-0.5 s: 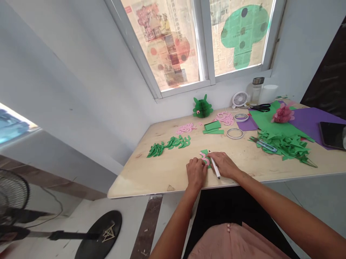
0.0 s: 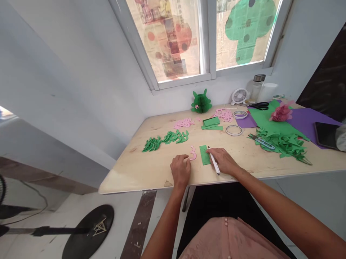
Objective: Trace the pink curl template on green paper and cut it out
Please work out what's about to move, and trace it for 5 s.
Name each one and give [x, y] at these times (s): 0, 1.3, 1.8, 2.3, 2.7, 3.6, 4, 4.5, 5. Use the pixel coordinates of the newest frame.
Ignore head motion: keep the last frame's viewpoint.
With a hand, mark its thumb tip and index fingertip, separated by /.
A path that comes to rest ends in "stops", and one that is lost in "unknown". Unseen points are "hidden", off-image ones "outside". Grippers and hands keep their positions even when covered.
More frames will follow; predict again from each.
green paper strip with traced curl: [205, 155] [205, 155] [205, 155] [205, 155] [205, 155] [205, 155] [208, 146] [214, 143] [212, 136]
white pen: [214, 162] [213, 162] [213, 161] [212, 159] [213, 163] [215, 162] [233, 151] [230, 143] [230, 143]
right hand: [213, 160]/[206, 153] [212, 159]/[205, 154] [211, 159]/[204, 153] [211, 159]/[204, 154] [211, 159]/[205, 155] [214, 160]/[208, 155] [235, 146]/[228, 144] [211, 143]/[214, 149] [217, 137]/[216, 140]

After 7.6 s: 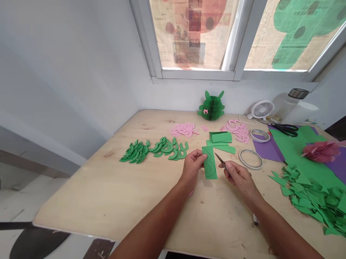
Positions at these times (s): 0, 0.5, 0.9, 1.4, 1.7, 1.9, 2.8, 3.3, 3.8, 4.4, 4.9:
right hand: [225, 162]/[219, 169] [222, 165]/[222, 179] [221, 165]/[222, 178] [221, 166]/[223, 178] [221, 166]/[224, 179] [221, 166]/[224, 180] [220, 166]/[221, 176] [220, 166]/[218, 175] stops

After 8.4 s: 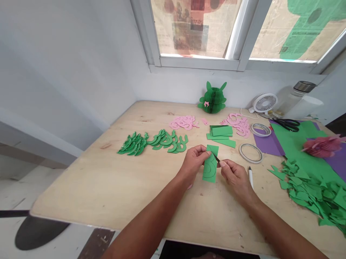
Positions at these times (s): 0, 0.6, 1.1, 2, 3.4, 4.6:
green paper strip with traced curl: [211, 163] [213, 162] [216, 165] [221, 165] [218, 167] [217, 165]
right hand: [221, 162]/[215, 168] [222, 160]/[224, 174] [222, 161]/[224, 174] [224, 159]/[217, 170] [222, 160]/[218, 172] [221, 160]/[213, 167]

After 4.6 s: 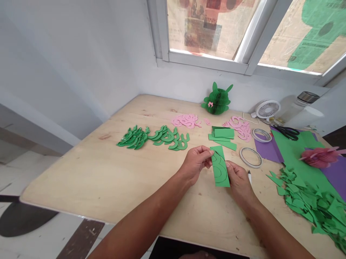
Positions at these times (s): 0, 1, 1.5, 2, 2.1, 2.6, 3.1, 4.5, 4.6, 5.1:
green paper strip with traced curl: [220, 166] [218, 167] [220, 166] [220, 167] [220, 167] [220, 167] [220, 167] [212, 176] stops
left hand: [216, 152]/[210, 155] [215, 152]/[210, 156] [216, 152]/[211, 156] [215, 152]/[210, 156] [215, 152]/[210, 156] [215, 152]/[210, 156] [215, 153]/[210, 156] [225, 164]/[221, 165] [224, 164]/[221, 166] [224, 165]/[219, 168]
right hand: [223, 162]/[215, 168] [223, 163]/[221, 175] [224, 163]/[215, 171] [223, 163]/[217, 173] [223, 162]/[216, 172] [223, 162]/[216, 172] [224, 162]/[218, 172] [226, 163]/[224, 165] [225, 163]/[224, 166] [225, 163]/[225, 168]

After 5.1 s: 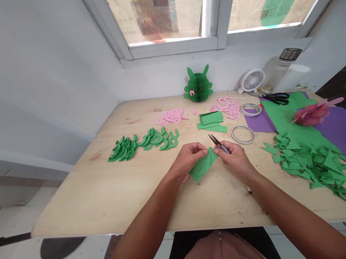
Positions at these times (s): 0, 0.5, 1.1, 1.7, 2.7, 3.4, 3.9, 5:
green paper strip with traced curl: [203, 165] [199, 154] [199, 152] [206, 155] stops
light blue thread snips: [220, 145] [211, 148] [208, 149] [209, 147] [209, 147] [209, 147] [209, 146] hidden
left hand: [211, 151]/[208, 155] [200, 142]/[197, 144] [198, 140]/[194, 143] [202, 143]/[199, 145] [201, 144]/[197, 148] stops
right hand: [212, 148]/[215, 153] [215, 146]/[209, 157] [210, 148]/[207, 160] [211, 148]/[217, 162] [210, 149]/[208, 161] [210, 149]/[210, 161] [210, 148]/[215, 161] [210, 149]/[213, 162]

